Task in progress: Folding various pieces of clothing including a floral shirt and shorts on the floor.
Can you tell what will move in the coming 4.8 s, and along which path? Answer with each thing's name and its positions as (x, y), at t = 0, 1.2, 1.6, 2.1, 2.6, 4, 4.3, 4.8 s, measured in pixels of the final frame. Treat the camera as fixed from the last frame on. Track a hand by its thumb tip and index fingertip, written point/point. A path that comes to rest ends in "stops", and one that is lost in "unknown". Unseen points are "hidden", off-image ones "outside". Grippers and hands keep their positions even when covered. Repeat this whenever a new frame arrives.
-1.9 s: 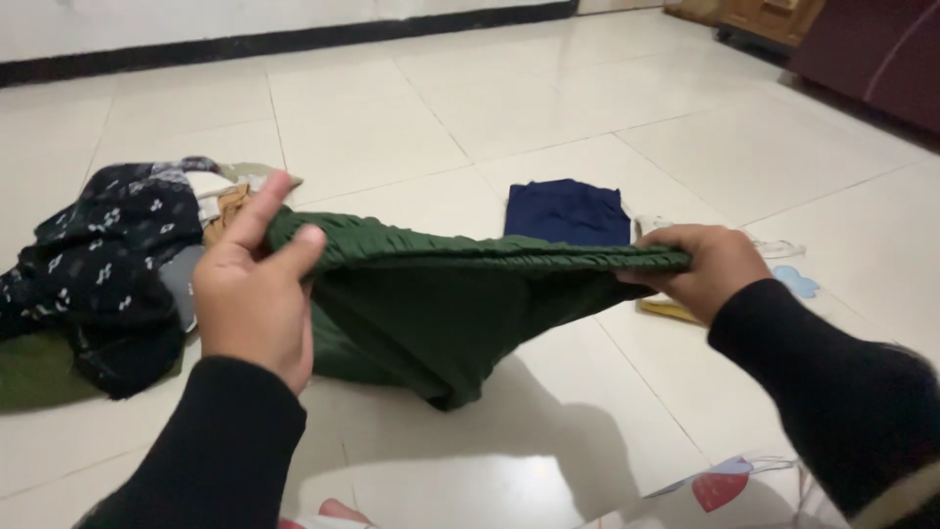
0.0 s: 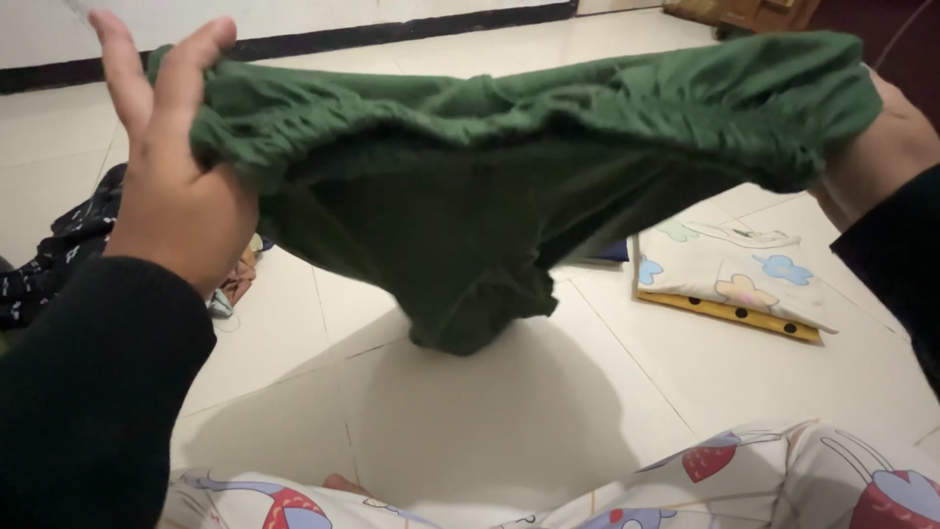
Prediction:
dark green elastic-waist pants: (477, 198) (529, 304) (500, 367) (501, 372) (512, 365) (512, 373) stops
left hand: (274, 129)/(234, 31) (324, 266)/(282, 253) (381, 419)/(348, 409) (368, 451)/(342, 441) (349, 333)/(371, 335) (409, 415)/(394, 363) (393, 442)/(385, 369) (389, 426)/(386, 398)

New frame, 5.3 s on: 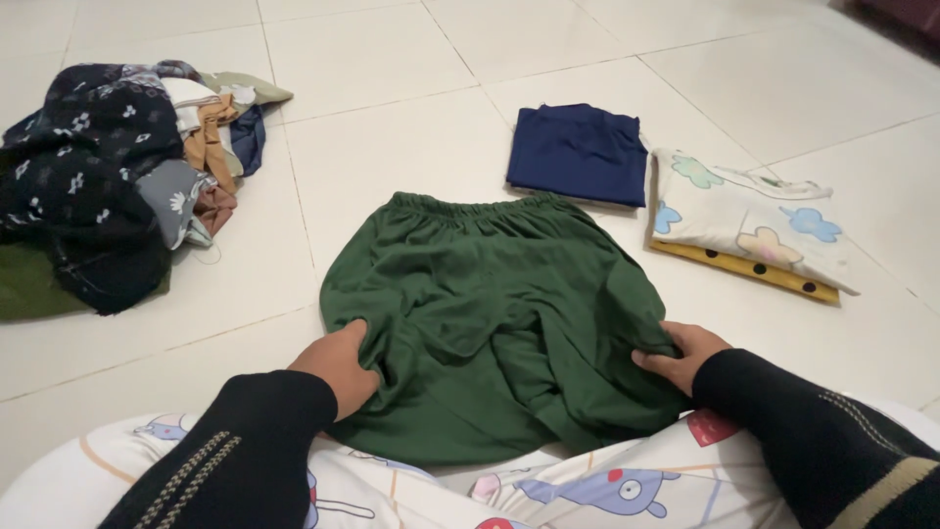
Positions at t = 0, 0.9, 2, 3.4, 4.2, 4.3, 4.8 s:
dark green elastic-waist pants: (502, 316) (499, 301) (501, 201) (502, 327) (515, 326) (510, 327) (517, 279)
left hand: (373, 374)/(364, 343) (232, 267)/(227, 260) (129, 161)/(103, 139) (434, 239)/(420, 207) (427, 233)/(401, 204) (433, 231)/(408, 221) (387, 168)/(377, 156)
right hand: (637, 358)/(637, 345) (743, 262)/(742, 237) (889, 156)/(854, 160) (552, 268)/(545, 225) (579, 230)/(599, 197) (580, 237)/(600, 213) (655, 187)/(657, 172)

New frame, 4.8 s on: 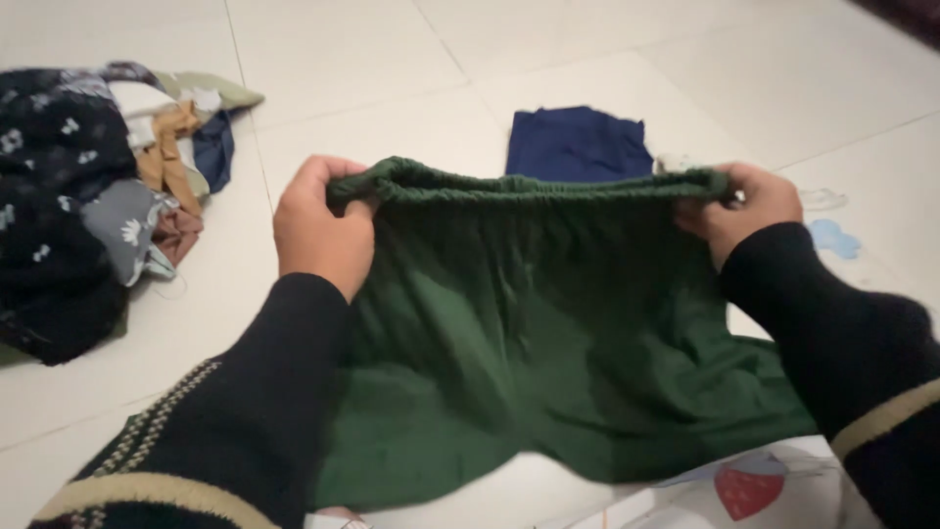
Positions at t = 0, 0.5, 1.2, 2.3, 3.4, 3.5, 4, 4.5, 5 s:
dark green elastic-waist pants: (529, 323) (609, 302) outside (574, 517) (540, 471) (539, 466) (527, 462) (527, 464) (535, 456)
left hand: (371, 197)/(359, 184) (375, 164)/(325, 105) unknown
right hand: (687, 210)/(689, 192) outside outside (692, 303)/(649, 286) (743, 397)/(767, 391) (737, 391)/(762, 389) (779, 376)/(774, 362) (816, 355)/(792, 354) (800, 358)/(782, 353)

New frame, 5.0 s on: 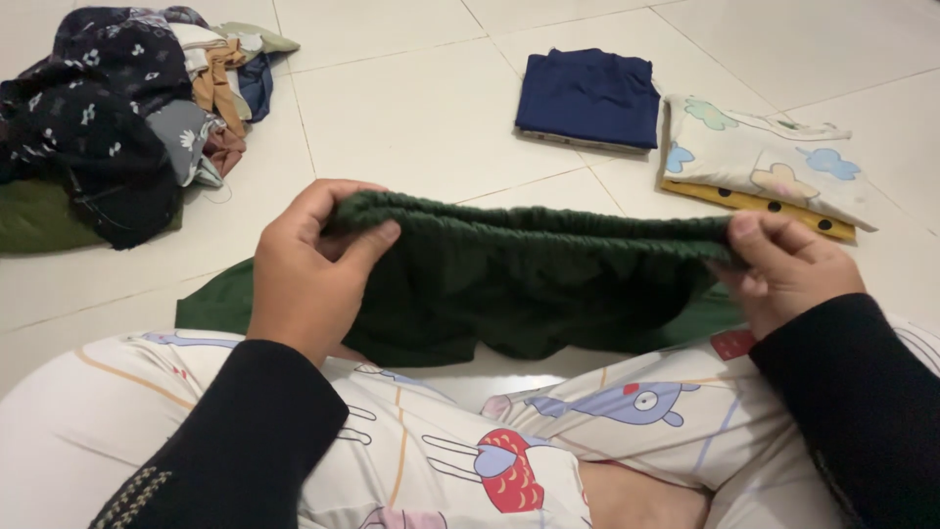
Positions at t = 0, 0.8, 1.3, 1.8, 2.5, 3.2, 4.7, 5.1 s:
dark green elastic-waist pants: (529, 287) (532, 317) (535, 310) (532, 311) (515, 302) (490, 312) (496, 307) (490, 311)
left hand: (391, 229)/(382, 203) (411, 278)/(442, 262) (513, 240)/(557, 159) (510, 252)/(538, 211) (503, 247)/(495, 209) (463, 256)/(458, 225) (448, 252)/(435, 241) (441, 256)/(439, 244)
right hand: (742, 225)/(732, 229) (704, 266)/(709, 281) (597, 218)/(589, 173) (582, 232)/(632, 106) (549, 333)/(548, 287) (546, 347)/(554, 333) (555, 373)/(545, 315) (583, 363)/(522, 295)

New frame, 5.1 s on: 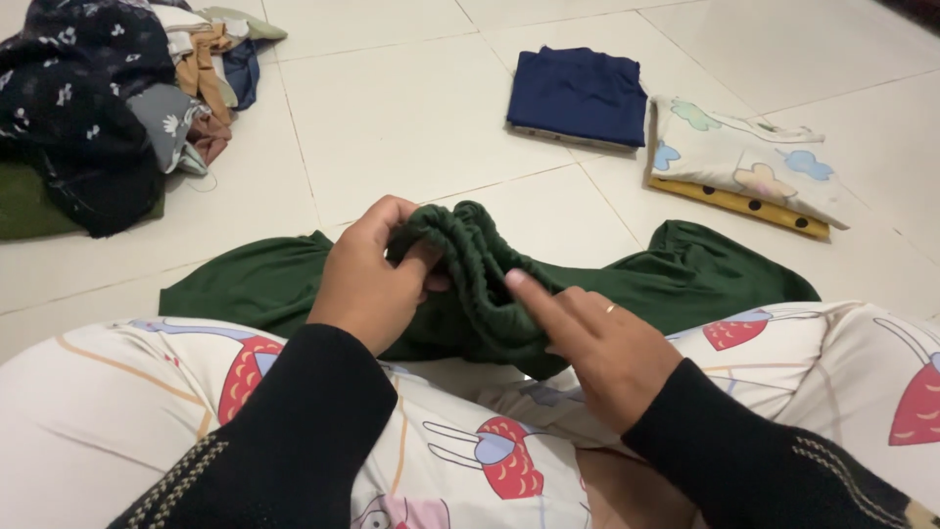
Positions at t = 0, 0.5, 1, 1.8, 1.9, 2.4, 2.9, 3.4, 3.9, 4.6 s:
dark green elastic-waist pants: (485, 301) (493, 298) (502, 296) (523, 316) (524, 319) (499, 303) (491, 301) (487, 282) (504, 127) (526, 105)
left hand: (436, 245)/(433, 233) (453, 248)/(447, 215) (469, 269)/(454, 225) (485, 330)/(494, 314) (484, 335)/(485, 330) (474, 282)/(464, 269) (471, 255)/(466, 235) (433, 255)/(424, 228) outside outside
right hand: (575, 353)/(517, 285) (573, 333)/(578, 305) (551, 358)/(554, 325) (596, 367)/(581, 337) (598, 371)/(584, 340) (578, 370)/(582, 342) (570, 345)/(593, 316) (581, 297)/(602, 264) (654, 3)/outside outside

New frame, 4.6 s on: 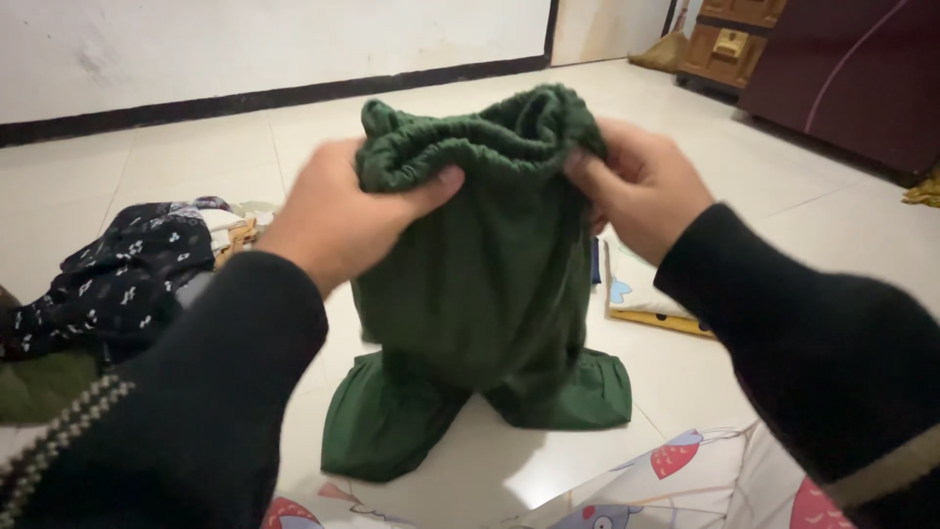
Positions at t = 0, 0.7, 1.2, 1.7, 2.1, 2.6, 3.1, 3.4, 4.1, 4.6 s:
dark green elastic-waist pants: (473, 287) (482, 283) (435, 306) (511, 300) (516, 304) (478, 308) (486, 319) (464, 314) (485, 323) (445, 228)
left hand: (455, 181)/(437, 172) (441, 141)/(468, 135) (324, 169)/(348, 165) (265, 207)/(280, 196) (248, 190)/(264, 182) (235, 212)/(251, 199) (218, 214)/(264, 218) (287, 279)/(336, 269) (353, 254)/(379, 265) (298, 138)/(339, 140)
right hand: (569, 159)/(551, 153) (534, 421)/(517, 434) (597, 313)/(553, 310) (646, 183)/(662, 222) (659, 219)/(640, 207) (639, 258)/(620, 241) (645, 233)/(647, 227) (607, 192)/(602, 211) (629, 179)/(630, 168) (627, 116)/(625, 107)

